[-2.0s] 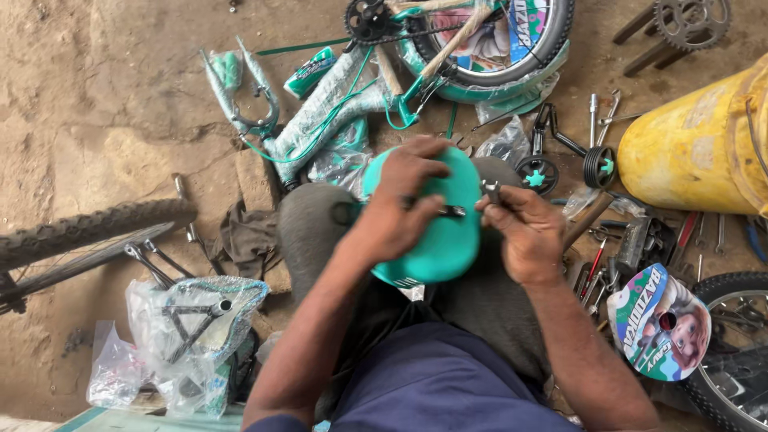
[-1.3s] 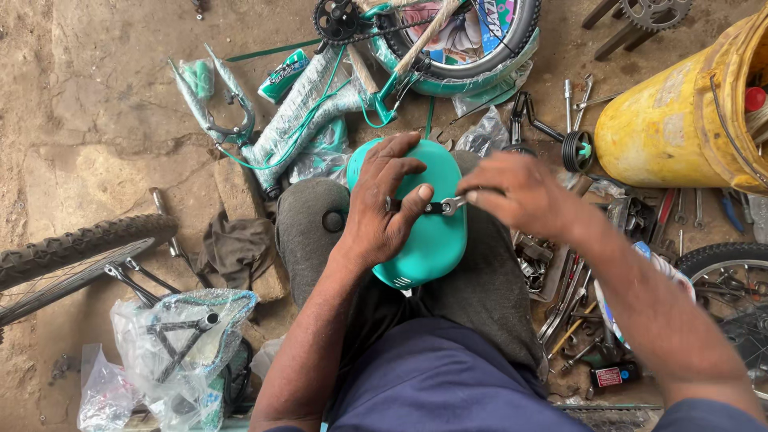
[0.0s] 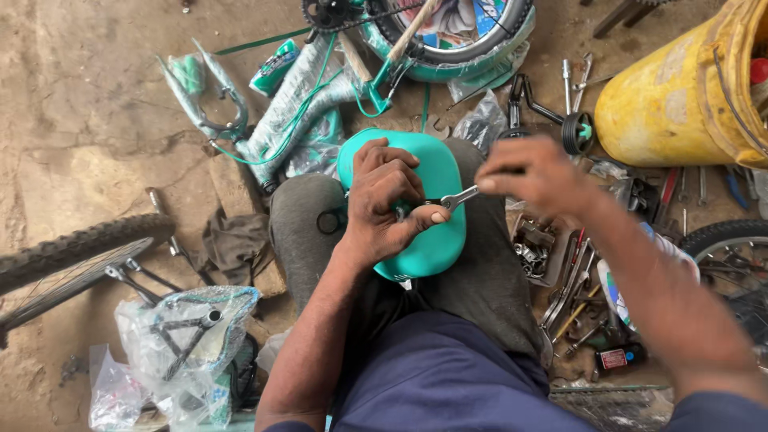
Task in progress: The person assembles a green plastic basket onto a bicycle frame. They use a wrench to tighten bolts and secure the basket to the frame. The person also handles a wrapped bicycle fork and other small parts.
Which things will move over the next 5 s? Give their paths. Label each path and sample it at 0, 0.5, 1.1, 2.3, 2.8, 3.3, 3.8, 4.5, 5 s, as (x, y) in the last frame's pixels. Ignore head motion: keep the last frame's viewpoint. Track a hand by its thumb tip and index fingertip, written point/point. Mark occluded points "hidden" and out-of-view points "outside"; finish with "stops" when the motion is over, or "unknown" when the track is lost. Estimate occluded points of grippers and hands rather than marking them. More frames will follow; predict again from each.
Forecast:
green plastic basket with black bracket: (403, 204) (387, 197) (406, 200) (402, 195) (396, 195) (407, 195) (403, 191) (404, 196) (402, 175)
small silver wrench: (470, 192) (452, 211) (469, 178) (468, 188) (456, 233) (477, 184) (460, 182) (490, 200) (470, 179)
left hand: (449, 219)/(410, 207) (439, 200)/(404, 195) (438, 206)/(409, 203) (434, 187)/(410, 197) (429, 186)/(406, 197) (437, 195)/(412, 203) (432, 183)/(410, 195) (439, 195)/(420, 197) (418, 179)/(416, 169)
right hand: (486, 188)/(484, 186) (459, 211)/(456, 222) (476, 183)/(472, 175) (478, 179)/(478, 177) (460, 235)/(456, 258) (481, 190)/(471, 179) (456, 192)/(458, 182) (508, 213)/(493, 198) (486, 180)/(476, 177)

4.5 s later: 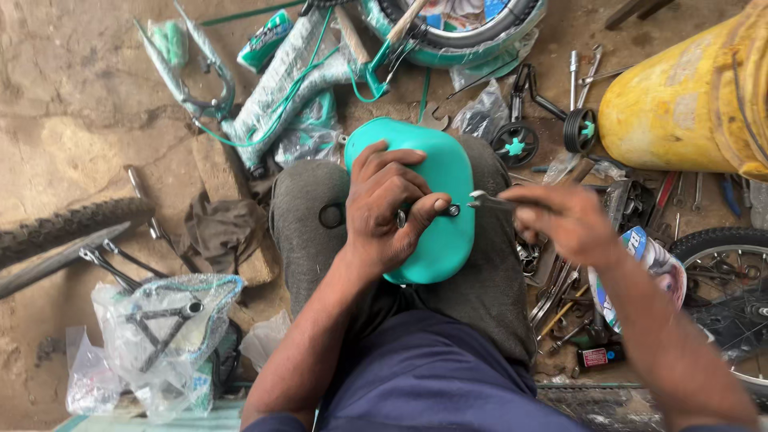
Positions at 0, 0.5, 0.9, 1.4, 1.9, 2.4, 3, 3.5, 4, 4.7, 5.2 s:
green plastic basket with black bracket: (410, 202) (409, 180) (423, 182) (420, 179) (420, 184) (420, 183) (416, 178) (420, 176) (413, 185) (433, 180) (418, 171)
small silver wrench: (500, 202) (480, 178) (474, 218) (475, 163) (477, 203) (480, 194) (484, 168) (491, 189) (482, 191) (495, 171) (482, 197)
left hand: (449, 203)/(427, 204) (426, 185)/(425, 174) (432, 198)/(433, 186) (412, 192)/(422, 176) (413, 203)/(418, 186) (425, 203)/(429, 188) (428, 206)/(425, 186) (435, 211)/(431, 187) (433, 210)/(430, 192) (459, 218)/(448, 199) (453, 207)/(441, 198)
right hand: (518, 217)/(503, 199) (497, 180)/(487, 176) (491, 233)/(485, 226) (487, 162)/(483, 155) (495, 208)/(490, 202) (479, 199)/(473, 191) (494, 172)/(490, 167) (505, 202)/(500, 192) (482, 192)/(488, 195) (507, 174)/(504, 161) (486, 197)/(484, 210)

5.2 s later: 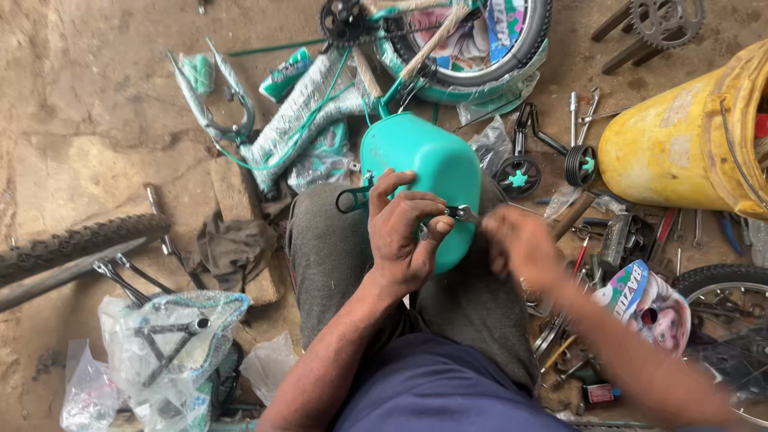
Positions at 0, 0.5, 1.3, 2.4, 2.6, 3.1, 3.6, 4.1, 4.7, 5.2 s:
green plastic basket with black bracket: (421, 188) (424, 195) (418, 190) (422, 195) (421, 196) (422, 194) (421, 195) (430, 194) (423, 198) (422, 205)
small silver wrench: (479, 221) (497, 238) (474, 221) (472, 202) (482, 218) (496, 238) (475, 196) (450, 253) (496, 238) (481, 208)
left hand: (451, 220)/(441, 213) (453, 228)/(439, 216) (446, 214)/(436, 214) (445, 222)/(435, 221) (445, 219)/(437, 218) (446, 221)/(438, 222) (449, 221)/(437, 220) (441, 217)/(435, 220) (451, 222)/(437, 219) (428, 256)/(435, 221)
right hand: (482, 221)/(481, 234) (503, 248)/(498, 236) (469, 220)/(468, 232) (486, 204)/(486, 190) (483, 221)/(483, 216) (509, 241)/(503, 231) (490, 192)/(487, 182) (435, 290)/(423, 305) (499, 247)/(482, 237) (482, 212)/(482, 199)

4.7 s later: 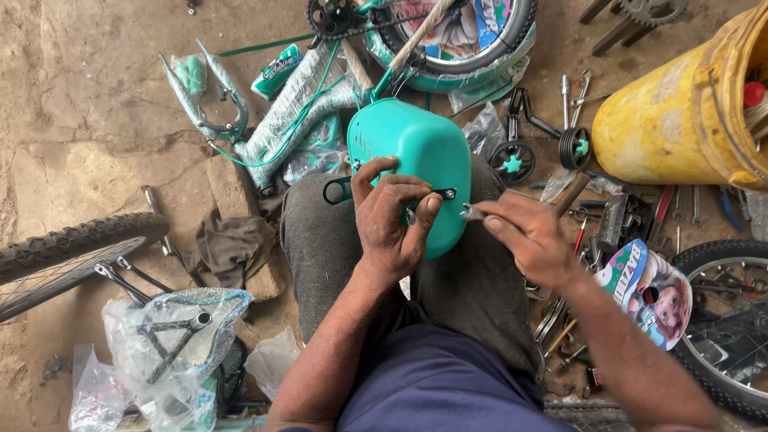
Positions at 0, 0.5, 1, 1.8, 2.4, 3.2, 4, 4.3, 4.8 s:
small silver wrench: (486, 217) (470, 187) (472, 226) (470, 229) (469, 184) (474, 195) (470, 195) (463, 192) (434, 234)
left hand: (439, 198)/(425, 196) (415, 229)/(423, 197) (424, 226)/(429, 200) (426, 226)/(430, 197) (443, 203)/(428, 202) (439, 200)/(428, 202) (429, 222)/(423, 200) stops
right hand: (489, 225)/(473, 217) (471, 191)/(471, 178) (470, 257)/(481, 237) (484, 241)/(476, 241) (484, 174)/(481, 167) (477, 201)/(483, 184) (489, 194)/(486, 189) (472, 192)/(470, 185) (436, 294)/(425, 276)

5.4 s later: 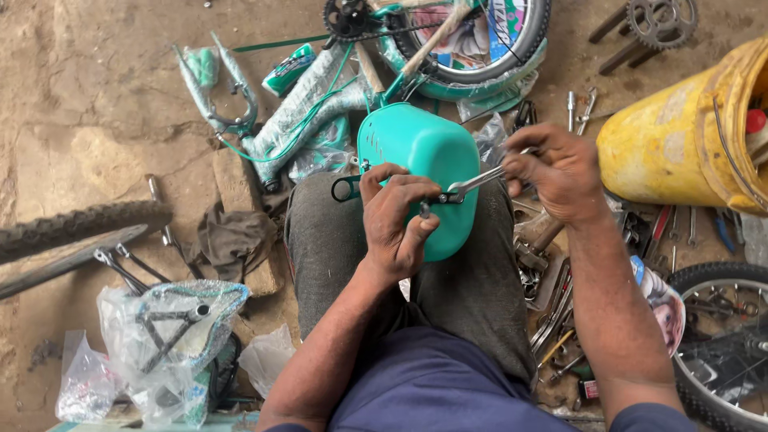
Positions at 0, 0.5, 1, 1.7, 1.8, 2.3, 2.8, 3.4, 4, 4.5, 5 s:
small silver wrench: (485, 178) (474, 188) (445, 235) (472, 182) (473, 189) (446, 228) (455, 208) (478, 173) (448, 228) (493, 225) (471, 198)
left hand: (438, 215)/(435, 193) (439, 216)/(436, 195) (435, 216)/(436, 195) (430, 213)/(431, 195) (432, 214)/(432, 195) (435, 210)/(436, 189) (427, 195)/(429, 178) (432, 198)/(432, 173) (441, 204)/(434, 192) (435, 205)/(434, 186) (435, 221)/(440, 195)
right hand: (511, 161)/(512, 141) (488, 175)/(498, 173) (434, 270)/(438, 244) (493, 160)/(495, 154) (495, 171)/(500, 170) (437, 291)/(437, 269) (465, 241)/(470, 225) (512, 158)/(507, 150) (451, 257)/(441, 279) (493, 245)/(479, 241) (481, 199)/(482, 192)

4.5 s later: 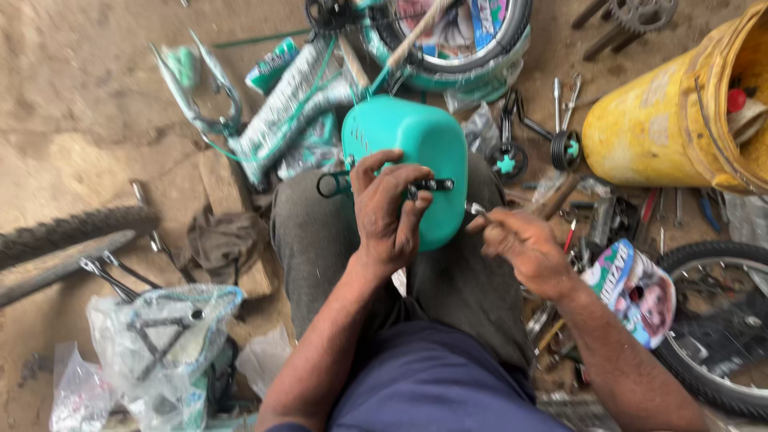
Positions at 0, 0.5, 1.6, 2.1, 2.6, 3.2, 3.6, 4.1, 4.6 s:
small silver wrench: (485, 215) (462, 189) (457, 182) (463, 196) (461, 194) (452, 211) (476, 212) (464, 196) (462, 194)
left hand: (428, 195)/(425, 177) (428, 209)/(432, 186) (430, 209)/(436, 184) (436, 210)/(441, 192) (433, 219)/(438, 197) (426, 218)/(433, 198) (430, 224)/(435, 199) (438, 226)/(439, 200) (437, 220)/(441, 199)
right hand: (486, 234)/(472, 231) (472, 190)/(472, 183) (466, 183)/(462, 174) (467, 190)/(468, 186) (471, 195)/(474, 188) (461, 220)/(466, 219) (482, 213)/(485, 208) (470, 196)/(470, 186) (472, 195)/(471, 183)

